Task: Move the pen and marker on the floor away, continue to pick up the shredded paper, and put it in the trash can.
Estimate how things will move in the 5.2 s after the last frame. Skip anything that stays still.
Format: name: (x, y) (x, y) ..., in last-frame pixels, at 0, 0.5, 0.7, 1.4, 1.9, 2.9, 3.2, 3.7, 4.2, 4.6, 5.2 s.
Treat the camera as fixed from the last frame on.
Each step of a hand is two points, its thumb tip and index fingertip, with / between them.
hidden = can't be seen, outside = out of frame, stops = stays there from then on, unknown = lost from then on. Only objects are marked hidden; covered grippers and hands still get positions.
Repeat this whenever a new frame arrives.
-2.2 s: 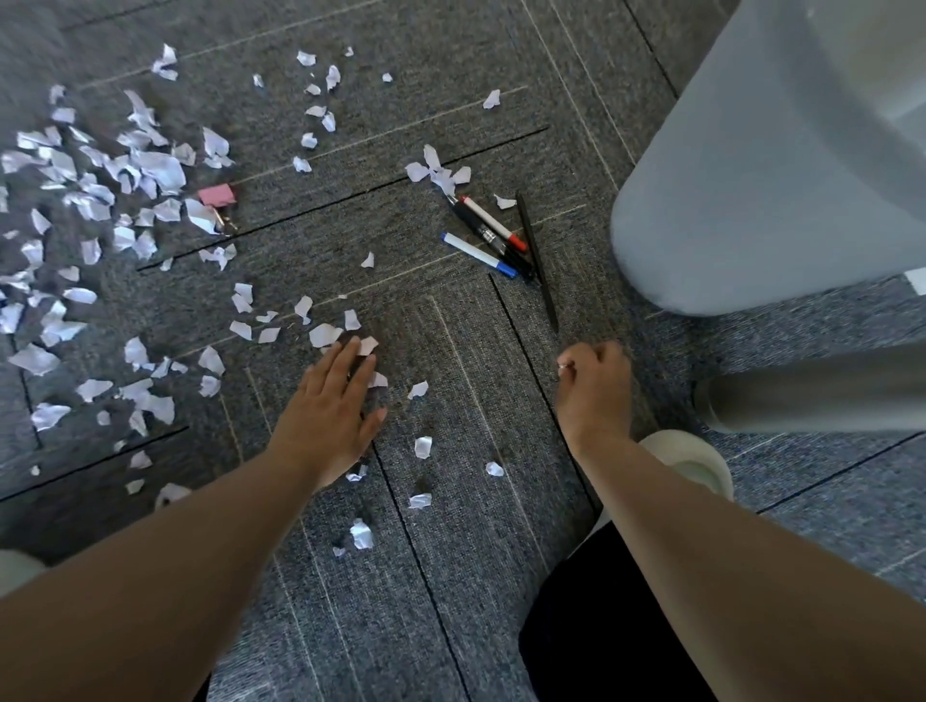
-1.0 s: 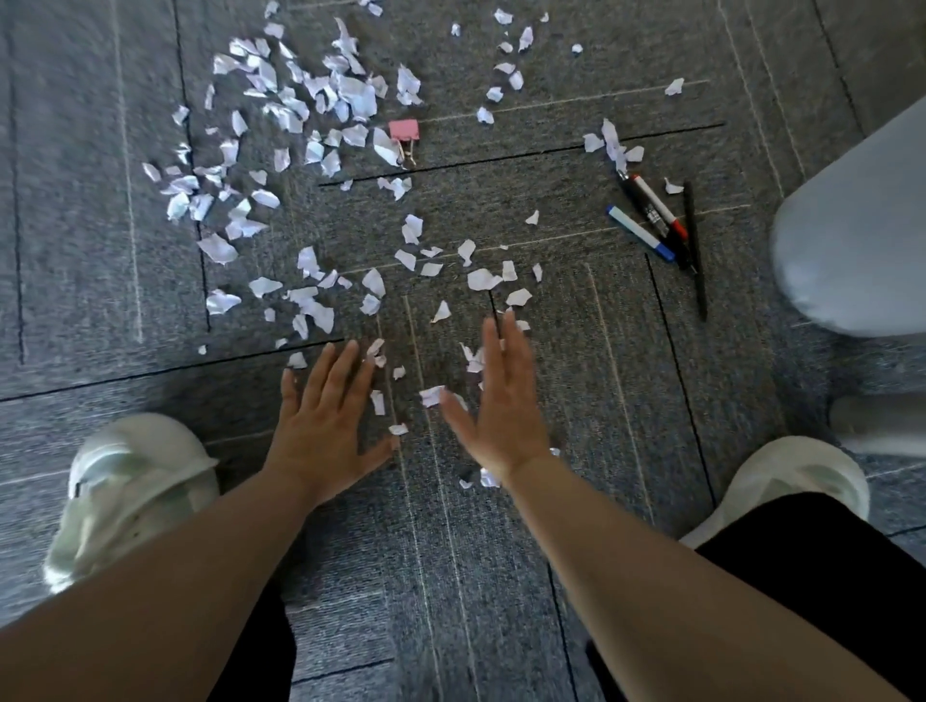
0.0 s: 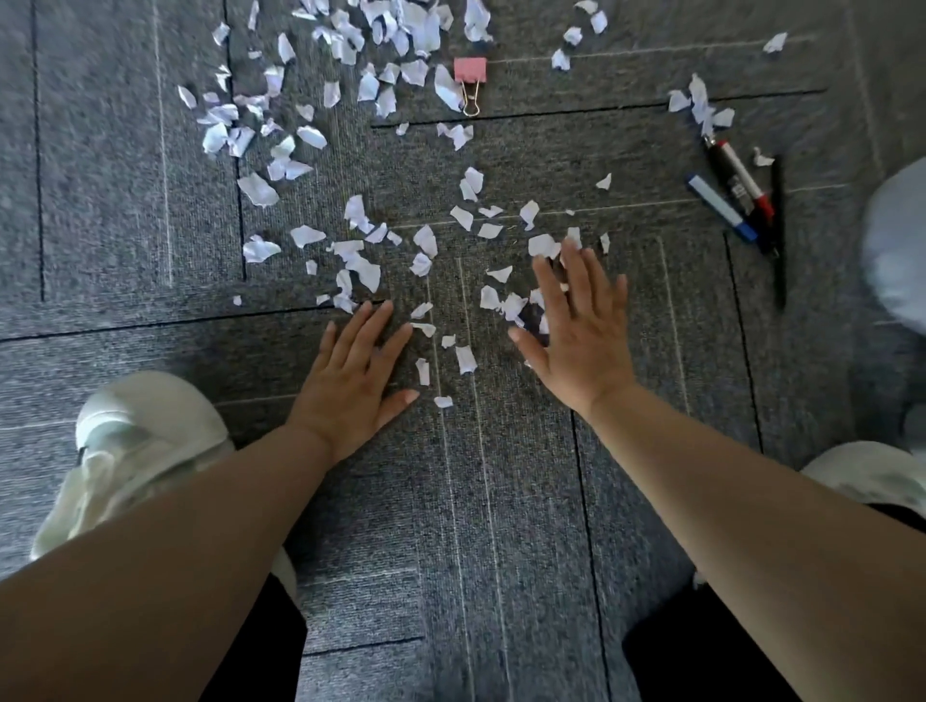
bunch of white paper scraps: (359, 261) (359, 261) (359, 261) (372, 254) (388, 258) (392, 275) (410, 272) (482, 215) outside outside hidden
bunch of white paper scraps: (530, 297) (544, 271) (547, 263) (531, 249) (514, 272) (504, 290) (477, 278) (575, 219) outside hidden hidden
left hand: (418, 378)/(402, 322) (392, 385)/(374, 335) (386, 377)/(360, 309) (407, 366)/(384, 294) (414, 280)/(377, 212) (453, 371)/(448, 282) (426, 279)/(415, 249) (483, 189)/(480, 180) outside outside outside
right hand: (508, 328)/(539, 254) (533, 319)/(578, 245) (543, 314)/(609, 260) (430, 345)/(465, 244) (500, 275)/(538, 210) (496, 367)/(495, 253) (463, 295)/(470, 252) (571, 229)/(586, 222) outside outside outside

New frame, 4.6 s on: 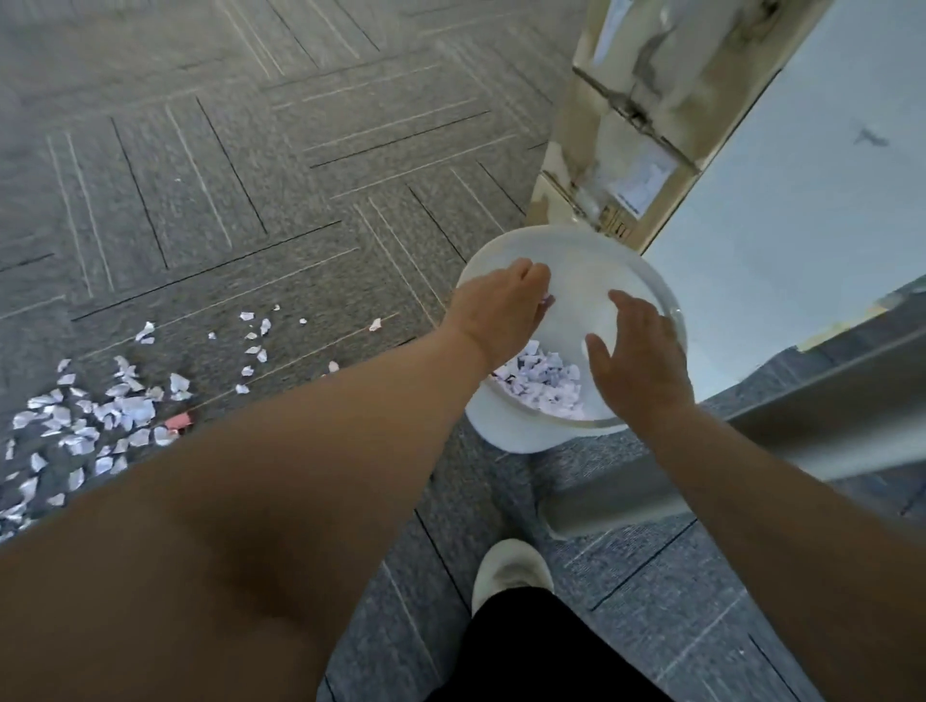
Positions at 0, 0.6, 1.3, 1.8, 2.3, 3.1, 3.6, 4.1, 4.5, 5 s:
left hand: (548, 282)/(531, 275) (552, 327)/(563, 259) (58, 468)/(44, 383) (125, 611)/(99, 544) (226, 589)/(215, 534) (162, 563)/(147, 517) (128, 608)/(126, 562) (67, 623)/(41, 571) (61, 611)/(53, 557) (84, 564)/(63, 518)
right hand: (591, 329)/(615, 287) (579, 330)/(602, 270) (201, 396)/(210, 329) (196, 564)/(188, 494) (270, 600)/(263, 521) (208, 536)/(205, 478) (214, 507)/(221, 451) (116, 580)/(111, 514) (89, 610)/(85, 537) (149, 512)/(163, 463)

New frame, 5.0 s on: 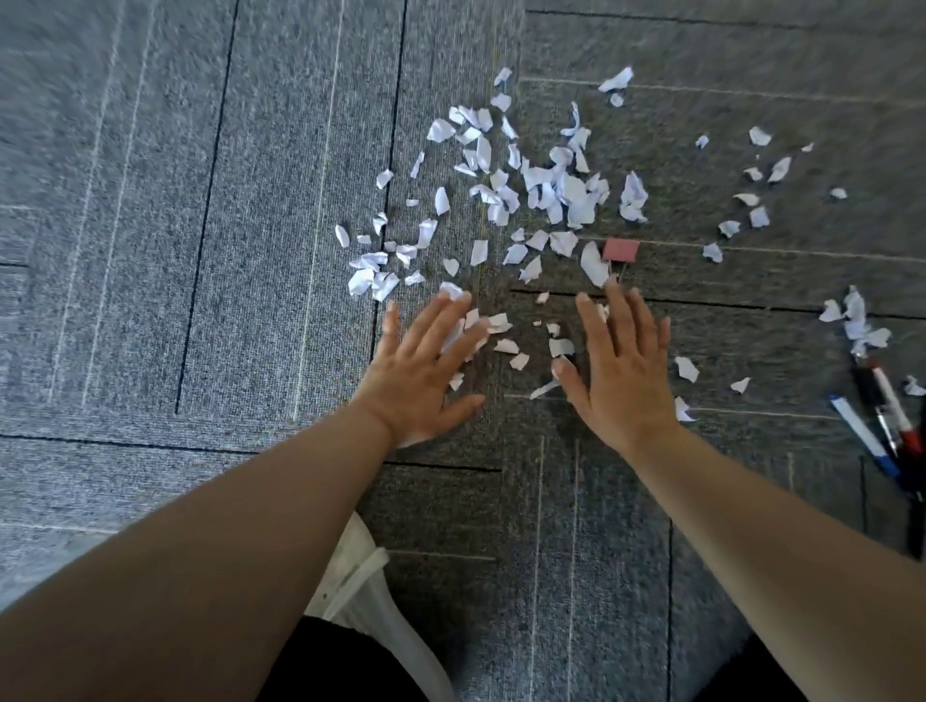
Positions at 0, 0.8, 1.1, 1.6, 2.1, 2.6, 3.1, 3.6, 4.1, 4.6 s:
bunch of white paper scraps: hidden (528, 344) (535, 362) (517, 354) (515, 362) stops
left hand: (491, 384)/(480, 306) (539, 365)/(510, 286) (541, 408)/(518, 323) (514, 416)/(501, 333) (384, 467)/(383, 342) (399, 402)/(388, 315) (391, 417)/(382, 327) (366, 429)/(341, 399) (374, 415)/(358, 419) (376, 421)/(357, 394)
right hand: (554, 356)/(584, 297) (688, 380)/(747, 342) (585, 400)/(609, 336) (521, 378)/(552, 315) (519, 400)/(533, 344) (505, 397)/(517, 344) (527, 395)/(538, 338) (543, 396)/(558, 343) (556, 399)/(567, 347) (569, 406)/(581, 352)

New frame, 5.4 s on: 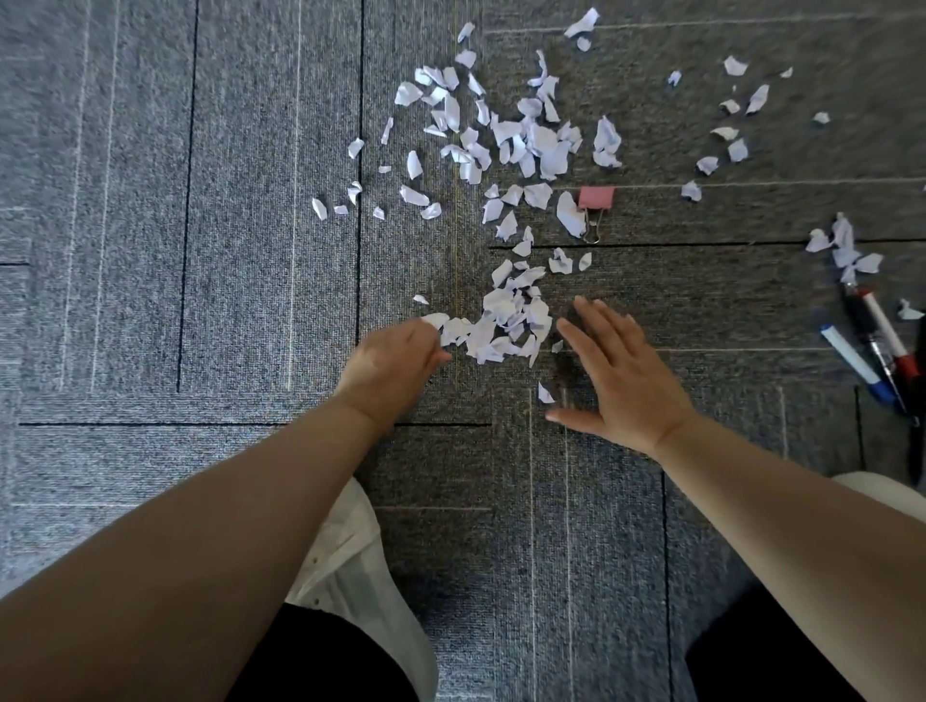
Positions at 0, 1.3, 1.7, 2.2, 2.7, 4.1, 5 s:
bunch of white paper scraps: (503, 318) (492, 245) (551, 290) (883, 217) outside hidden hidden
bunch of white paper scraps: hidden (462, 230) (507, 267) (822, 161) hidden hidden hidden
left hand: (449, 345)/(426, 353) (467, 243)/(469, 203) (505, 258)/(504, 232) (833, 128)/(789, 122) unknown
right hand: (542, 403)/(564, 319) (498, 264)/(499, 222) (560, 280)/(546, 250) outside outside unknown

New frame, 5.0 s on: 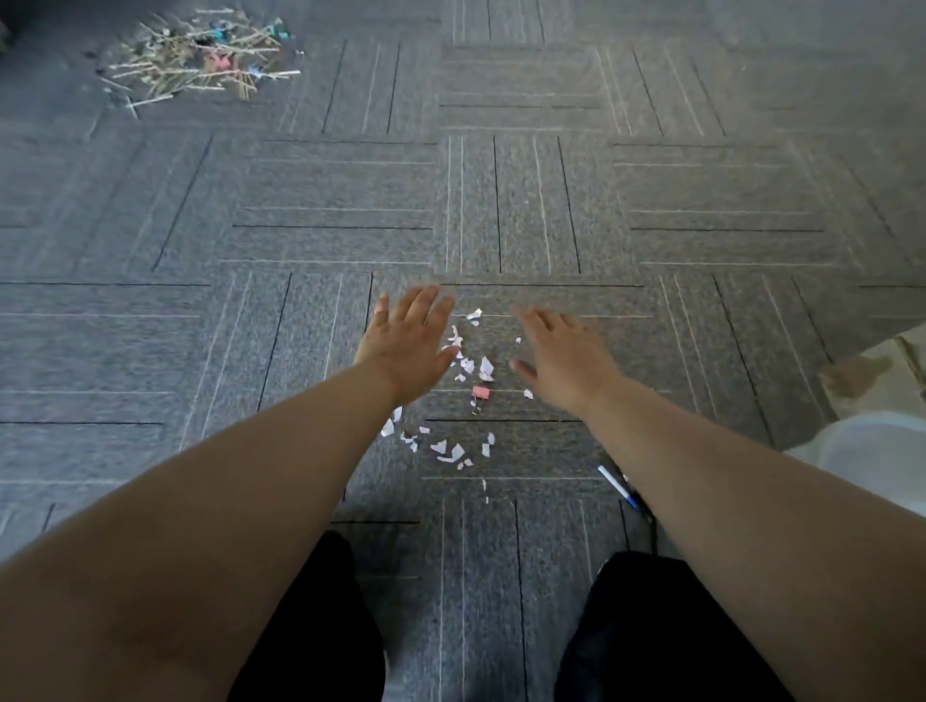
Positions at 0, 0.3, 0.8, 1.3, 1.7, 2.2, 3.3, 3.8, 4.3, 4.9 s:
bunch of white paper scraps: (409, 353) (409, 353) (409, 353) (409, 353) (409, 353) (407, 357) (421, 417) (760, 430) outside hidden
bunch of white paper scraps: (454, 351) (454, 351) (454, 351) (454, 351) (454, 351) (432, 373) (483, 424) (872, 471) outside hidden
left hand: (457, 340)/(447, 284) (446, 402)/(437, 357) (443, 465)/(430, 417) (435, 455)/(418, 404) (410, 402)/(399, 369) (407, 390)/(392, 333) (418, 412)/(412, 414) (765, 436)/(741, 427) outside (917, 501)/outside
right hand: (511, 356)/(515, 298) (481, 409)/(485, 371) (467, 480)/(472, 427) (464, 481)/(474, 430) (421, 435)/(426, 386) (413, 385)/(430, 325) (480, 423)/(486, 425) (879, 465)/(885, 471) outside outside

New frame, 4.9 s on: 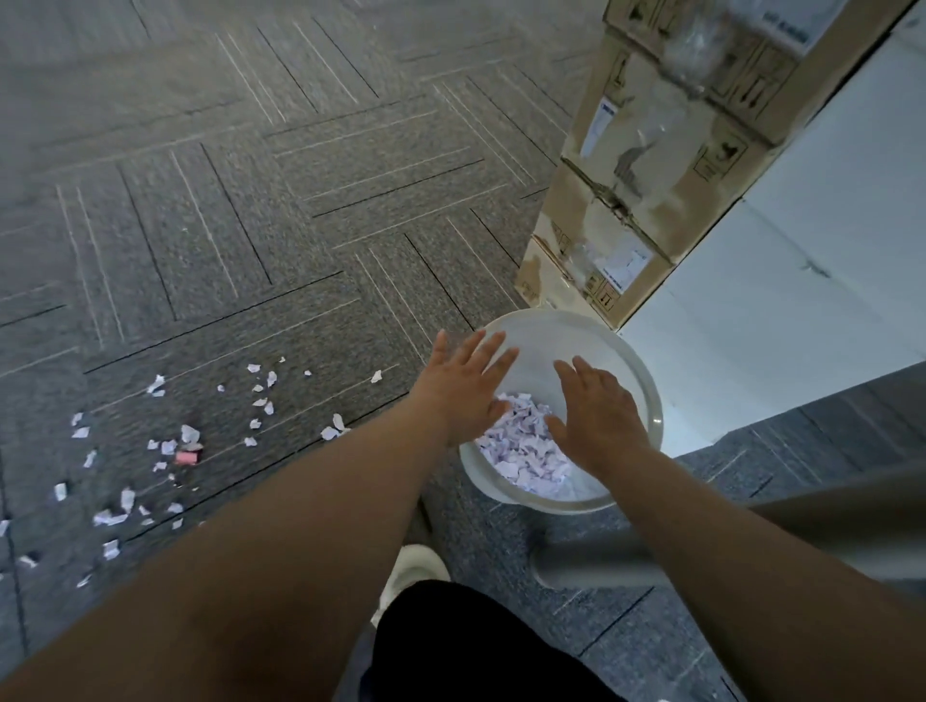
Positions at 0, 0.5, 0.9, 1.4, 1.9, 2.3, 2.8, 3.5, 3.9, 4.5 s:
left hand: (512, 396)/(516, 340) (147, 463)/(127, 390) (200, 487)/(185, 443) (274, 476)/(263, 440) (273, 466)/(263, 434) (266, 466)/(254, 433) (244, 475)/(220, 442) (242, 468)/(221, 432) (213, 473)/(197, 441) (184, 461)/(170, 431)
right hand: (542, 408)/(560, 354) (269, 416)/(268, 351) (298, 438)/(295, 397) (341, 456)/(357, 422) (328, 444)/(349, 411) (277, 441)/(284, 402) (260, 463)/(252, 425) (263, 442)/(263, 405) (251, 418)/(268, 380) (211, 433)/(211, 399)

